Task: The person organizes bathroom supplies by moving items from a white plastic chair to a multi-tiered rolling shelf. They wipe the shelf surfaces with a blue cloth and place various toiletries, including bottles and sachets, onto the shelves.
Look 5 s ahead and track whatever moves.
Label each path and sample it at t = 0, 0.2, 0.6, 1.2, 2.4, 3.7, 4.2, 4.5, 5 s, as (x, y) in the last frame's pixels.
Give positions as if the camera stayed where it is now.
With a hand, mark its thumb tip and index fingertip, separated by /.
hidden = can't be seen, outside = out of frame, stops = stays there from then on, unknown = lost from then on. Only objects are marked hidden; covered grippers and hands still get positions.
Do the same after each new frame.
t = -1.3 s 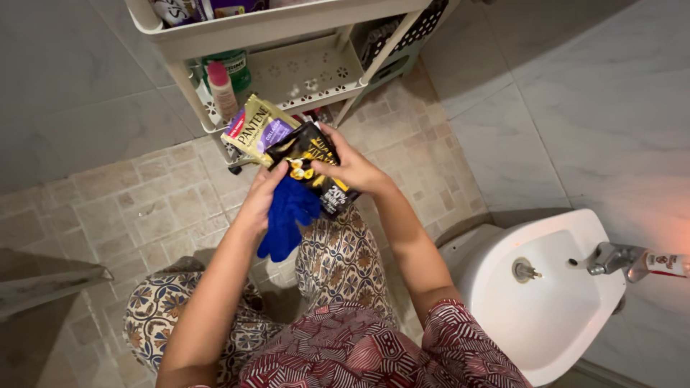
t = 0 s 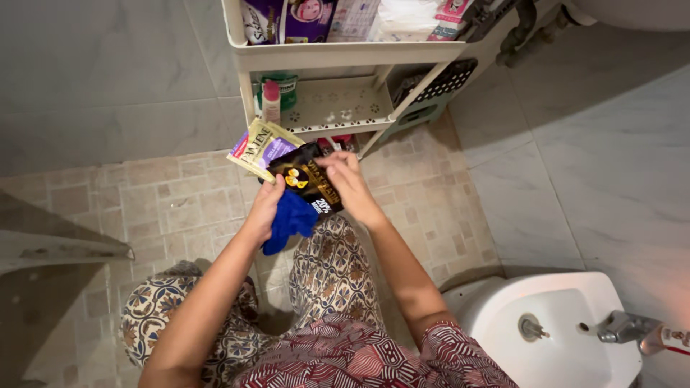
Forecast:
black and gold sachet pack: (306, 180) (306, 182) (314, 181) (336, 200) (349, 91) (357, 84) stops
white Cream Silk sachets: hidden hidden hidden (290, 172) (302, 185) (302, 181) (307, 173) (350, 134) (360, 100)
gold and purple Pantene sachets: (264, 149) (267, 153) (272, 157) (254, 168) (256, 173) (258, 172) (262, 158) stops
left hand: (282, 173)/(295, 168) (286, 177)/(299, 170) (299, 181)/(302, 164) (285, 181)/(283, 170) (286, 198)/(281, 185) (287, 196)/(283, 181) (297, 192)/(288, 168) (298, 190)/(287, 164) (291, 188)/(281, 166)
right hand: (327, 171)/(323, 162) (320, 176)/(324, 155) (319, 184)/(333, 156) (343, 191)/(345, 176) (358, 103)/(360, 85) (365, 107)/(363, 98) (317, 190)/(312, 165) (355, 136)/(355, 128) (373, 92)/(371, 84)

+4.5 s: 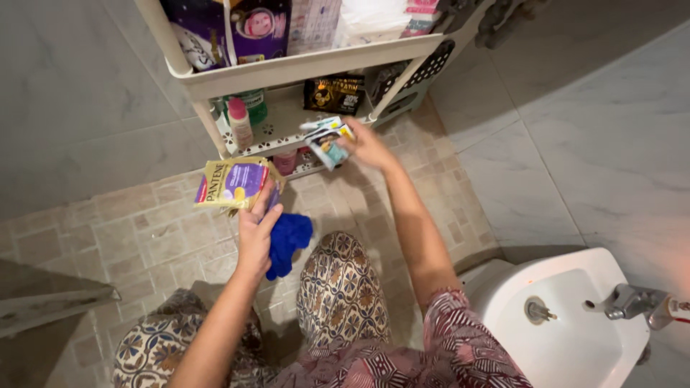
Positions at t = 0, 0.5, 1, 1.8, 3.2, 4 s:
white Cream Silk sachets: (329, 141) (336, 101) (346, 107) stops
gold and purple Pantene sachets: (235, 183) (233, 181) (283, 169) (314, 169) (315, 213) (381, 188)
blue cloth: (287, 241) (280, 243) (271, 246) (276, 240) (270, 238) (292, 137)
left hand: (280, 208)/(266, 181) (273, 206)/(260, 183) (274, 197)/(290, 202) (254, 188)/(295, 210) (302, 222)/(310, 201) (328, 111)/(306, 75)
right hand: (334, 142)/(334, 132) (348, 91)/(346, 83) (311, 160)/(291, 163) (329, 161)/(324, 132) (330, 228)/(314, 195) (399, 170)/(380, 162)

